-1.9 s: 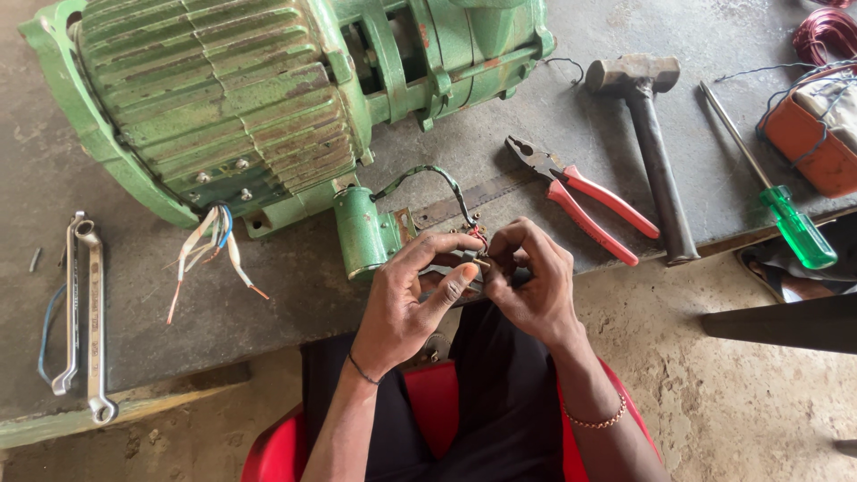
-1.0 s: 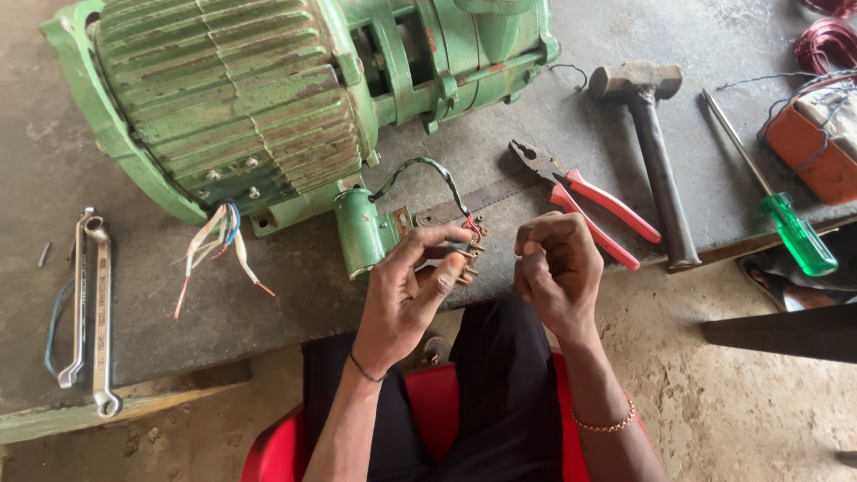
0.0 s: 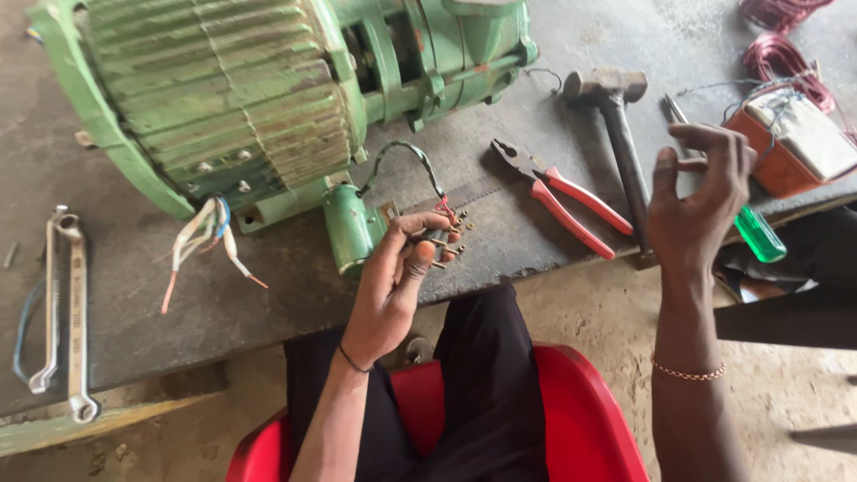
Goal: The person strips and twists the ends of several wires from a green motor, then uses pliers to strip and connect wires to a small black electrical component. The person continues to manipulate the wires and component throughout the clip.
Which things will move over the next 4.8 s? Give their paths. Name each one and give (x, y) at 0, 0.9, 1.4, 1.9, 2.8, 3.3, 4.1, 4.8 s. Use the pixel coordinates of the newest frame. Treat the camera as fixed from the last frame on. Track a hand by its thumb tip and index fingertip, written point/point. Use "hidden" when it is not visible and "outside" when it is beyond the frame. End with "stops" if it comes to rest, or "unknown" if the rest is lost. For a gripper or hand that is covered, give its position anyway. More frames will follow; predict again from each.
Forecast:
red-handled pliers: (544, 183) (565, 202) (502, 310) (495, 305) (523, 276) (546, 192) stops
left hand: (429, 245)/(444, 226) (415, 243)/(444, 220) (415, 241)/(441, 220) (418, 244)/(443, 221) (434, 247)/(448, 221) (442, 255)/(439, 227) (447, 256)/(436, 230) (451, 255)/(438, 232)
right hand: (672, 161)/(682, 140) (573, 238)/(574, 225) (572, 382)/(520, 348) (557, 375)/(513, 345) (551, 325)/(525, 285) (531, 209)/(545, 185) (455, 219)/(449, 223) (461, 218)/(456, 214)

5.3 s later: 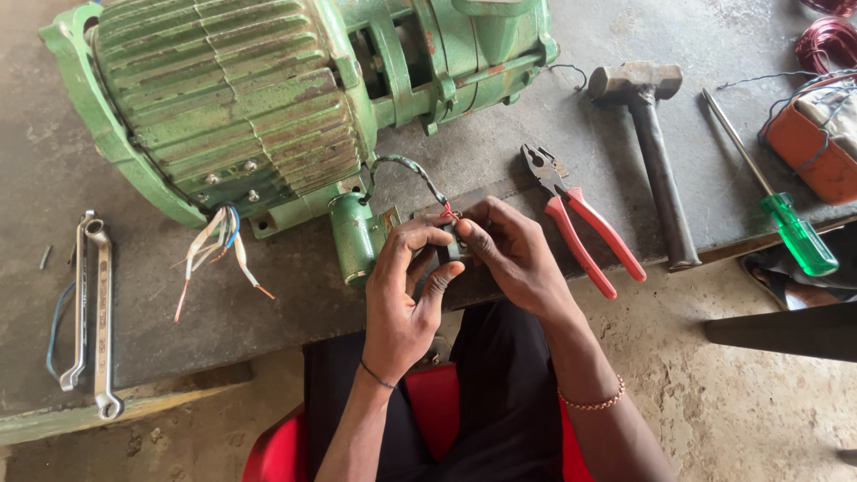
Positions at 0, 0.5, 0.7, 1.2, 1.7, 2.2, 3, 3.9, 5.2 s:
right hand: (466, 227)/(462, 223) (473, 238)/(474, 231) (476, 230)/(474, 220) (472, 233)/(468, 225) (480, 238)/(483, 226) (476, 230)/(474, 224) (476, 234)/(474, 226) (483, 235)/(485, 223) (482, 232)/(476, 216)

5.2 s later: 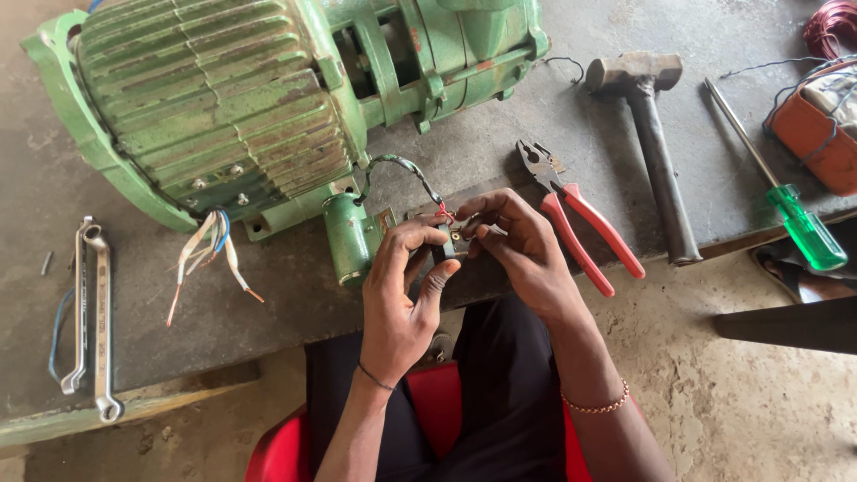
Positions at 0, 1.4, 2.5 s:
small black terminal block: (446, 242) (441, 257) (426, 262)
left hand: (459, 260)/(443, 238) (437, 274)/(446, 229) (382, 253)/(437, 239)
right hand: (476, 230)/(470, 213) (470, 243)/(456, 222) (478, 244)/(464, 239)

